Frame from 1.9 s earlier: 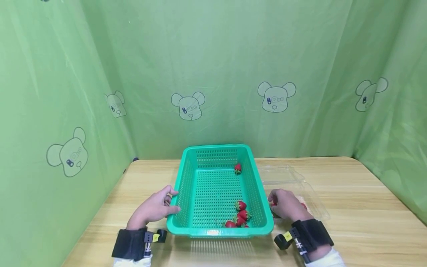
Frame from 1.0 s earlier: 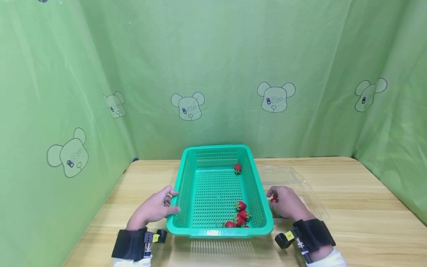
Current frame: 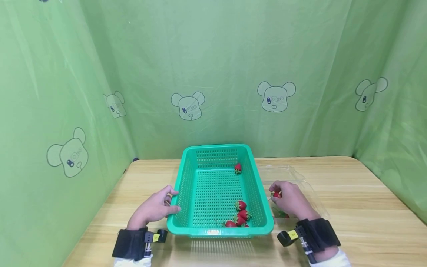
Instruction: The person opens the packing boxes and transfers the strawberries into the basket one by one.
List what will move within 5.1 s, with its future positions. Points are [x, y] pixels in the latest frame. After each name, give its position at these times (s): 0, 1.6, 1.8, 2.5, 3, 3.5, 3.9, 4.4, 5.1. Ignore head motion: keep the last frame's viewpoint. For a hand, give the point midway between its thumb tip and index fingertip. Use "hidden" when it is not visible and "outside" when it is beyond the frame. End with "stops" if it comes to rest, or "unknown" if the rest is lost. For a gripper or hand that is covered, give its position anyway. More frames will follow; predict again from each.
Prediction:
red strawberry: [277, 194] [279, 189] [279, 188] [280, 186] [280, 185] [278, 184] [274, 185] [269, 187] [264, 188]
right hand: [280, 194] [282, 188] [282, 187] [282, 185] [283, 184] [281, 182] [276, 184] [272, 186] [267, 188]

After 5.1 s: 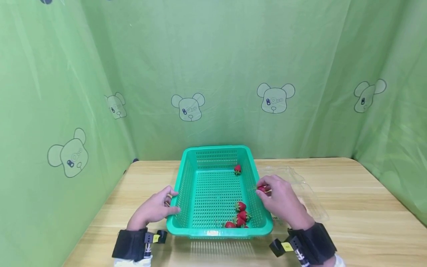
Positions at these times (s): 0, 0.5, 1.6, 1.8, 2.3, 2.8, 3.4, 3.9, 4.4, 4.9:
red strawberry: [264, 189] [224, 210] stops
red strawberry: hidden hidden hidden hidden hidden [274, 218] [274, 216] [274, 212] [272, 206] [272, 203]
right hand: [266, 189] [272, 186] [281, 215] [279, 216] [281, 217] [284, 213] [282, 210] [280, 206] [279, 201] [279, 196]

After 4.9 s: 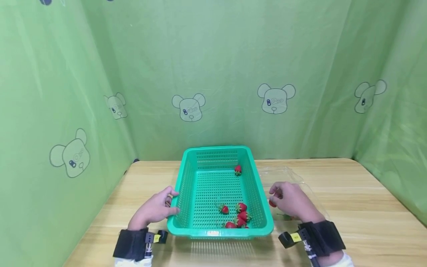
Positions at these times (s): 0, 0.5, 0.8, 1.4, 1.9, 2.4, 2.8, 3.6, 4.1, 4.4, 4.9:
red strawberry: [272, 203] [272, 201] [273, 199] [270, 196] [265, 194] [248, 208] stops
right hand: [280, 197] [279, 193] [279, 192] [277, 190] [274, 190] [266, 192] [273, 188] [292, 198] [295, 206] [293, 205] [292, 200]

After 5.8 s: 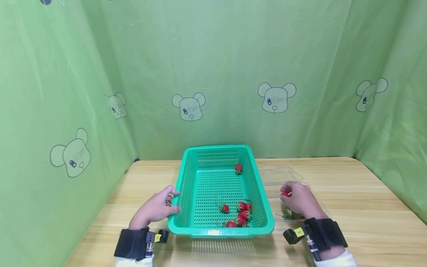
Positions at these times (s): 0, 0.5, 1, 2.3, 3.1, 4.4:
red strawberry with a pale patch: [286, 194] [285, 193] [285, 191] [283, 188] [279, 188] [271, 188]
right hand: [291, 195] [290, 193] [290, 191] [287, 188] [283, 187] [276, 187]

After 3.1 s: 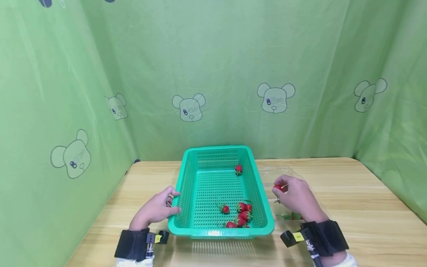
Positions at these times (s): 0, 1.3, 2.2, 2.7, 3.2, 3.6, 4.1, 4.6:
red strawberry with a pale patch: [279, 188] [271, 189] [264, 189] [249, 208] stops
right hand: [283, 187] [276, 187] [268, 188] [271, 186] [287, 192] [294, 202] [297, 208] [296, 206]

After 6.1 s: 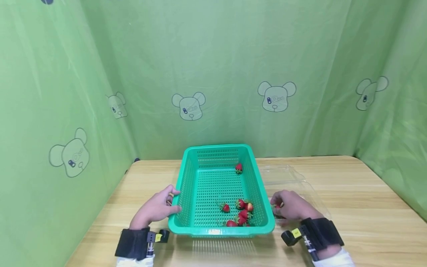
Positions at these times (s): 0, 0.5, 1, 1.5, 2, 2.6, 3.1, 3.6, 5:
red strawberry: [277, 207] [278, 202] [281, 199] [282, 197] [282, 194] [282, 193] [282, 192] [280, 190] [278, 190]
right hand: [282, 209] [281, 203] [281, 199] [281, 195] [281, 192] [281, 190] [280, 188] [280, 187] [277, 186]

